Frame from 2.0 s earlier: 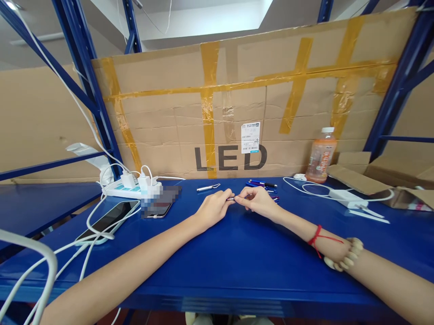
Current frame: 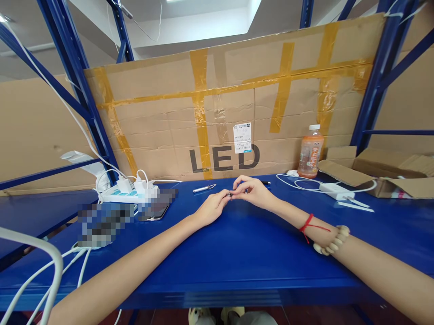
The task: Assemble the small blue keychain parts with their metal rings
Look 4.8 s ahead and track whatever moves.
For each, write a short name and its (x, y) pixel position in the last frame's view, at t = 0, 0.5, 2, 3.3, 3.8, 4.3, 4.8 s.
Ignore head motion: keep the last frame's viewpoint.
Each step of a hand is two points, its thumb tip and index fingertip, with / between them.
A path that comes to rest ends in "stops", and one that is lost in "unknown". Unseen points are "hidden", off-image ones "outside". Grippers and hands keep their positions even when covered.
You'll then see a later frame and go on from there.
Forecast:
left hand: (229, 197)/(231, 201) (232, 201)/(235, 205) (228, 195)/(229, 189) (231, 197)/(231, 195) (230, 196)/(233, 191) (229, 197)/(233, 197) (229, 199)/(234, 200)
right hand: (232, 197)/(233, 197) (233, 200)/(236, 202) (234, 180)/(236, 187) (237, 187)/(235, 185) (232, 193)/(231, 191) (233, 196)/(235, 196) (232, 199)/(236, 201)

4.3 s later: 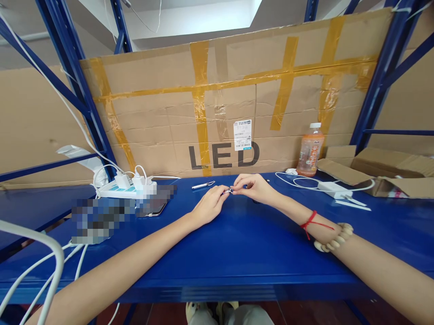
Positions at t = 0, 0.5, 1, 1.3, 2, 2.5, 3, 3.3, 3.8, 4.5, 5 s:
right hand: (232, 193)/(233, 193) (230, 196)/(235, 199) (227, 194)/(233, 197) (226, 192)/(232, 196) (228, 190)/(229, 193) (231, 196)/(238, 191) (228, 192)/(230, 182) (232, 194)/(229, 191) (233, 196)/(234, 196) stops

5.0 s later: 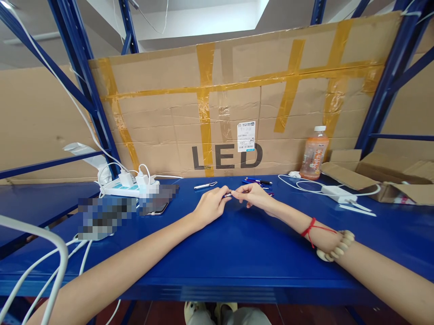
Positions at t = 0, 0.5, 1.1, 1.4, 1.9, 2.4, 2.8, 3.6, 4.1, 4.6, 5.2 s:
blue keychain with metal ring: (228, 194) (227, 191) (230, 197) (227, 195) (225, 189) (223, 187) (220, 186) (216, 186) (215, 186) (218, 189) (225, 188)
small blue keychain part: hidden hidden hidden hidden hidden hidden hidden (264, 188) (229, 193) (232, 195) (229, 182)
left hand: (229, 197)/(230, 197) (228, 194)/(233, 192) (231, 200)/(229, 202) (228, 197)/(226, 200) (228, 191)/(228, 190) (227, 188)/(226, 190) (225, 187)/(222, 192) (224, 188)/(218, 191) (226, 187)/(221, 188) (228, 189)/(222, 192) (231, 191)/(230, 192)
right hand: (228, 195)/(235, 199) (232, 192)/(231, 187) (232, 199)/(236, 199) (227, 194)/(235, 199) (234, 183)/(238, 188) (270, 177)/(264, 174) (270, 185)/(268, 186) (264, 188)/(264, 188) (230, 197)/(226, 190) (229, 196)/(232, 202) (232, 184)/(226, 184)

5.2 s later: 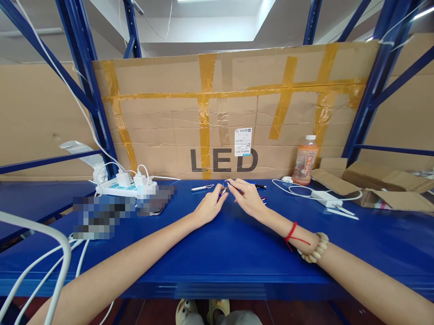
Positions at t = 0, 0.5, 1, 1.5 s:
blue keychain with metal ring: (222, 190) (218, 192) (211, 195) (207, 191)
small blue keychain part: (228, 184) (226, 188) (219, 196) (219, 196)
left hand: (228, 193)/(227, 194) (223, 193)/(222, 193) (208, 195)/(208, 194) (203, 190)/(203, 184)
right hand: (229, 186)/(223, 186) (228, 191)/(223, 186) (231, 198)/(225, 195) (234, 198)/(228, 196)

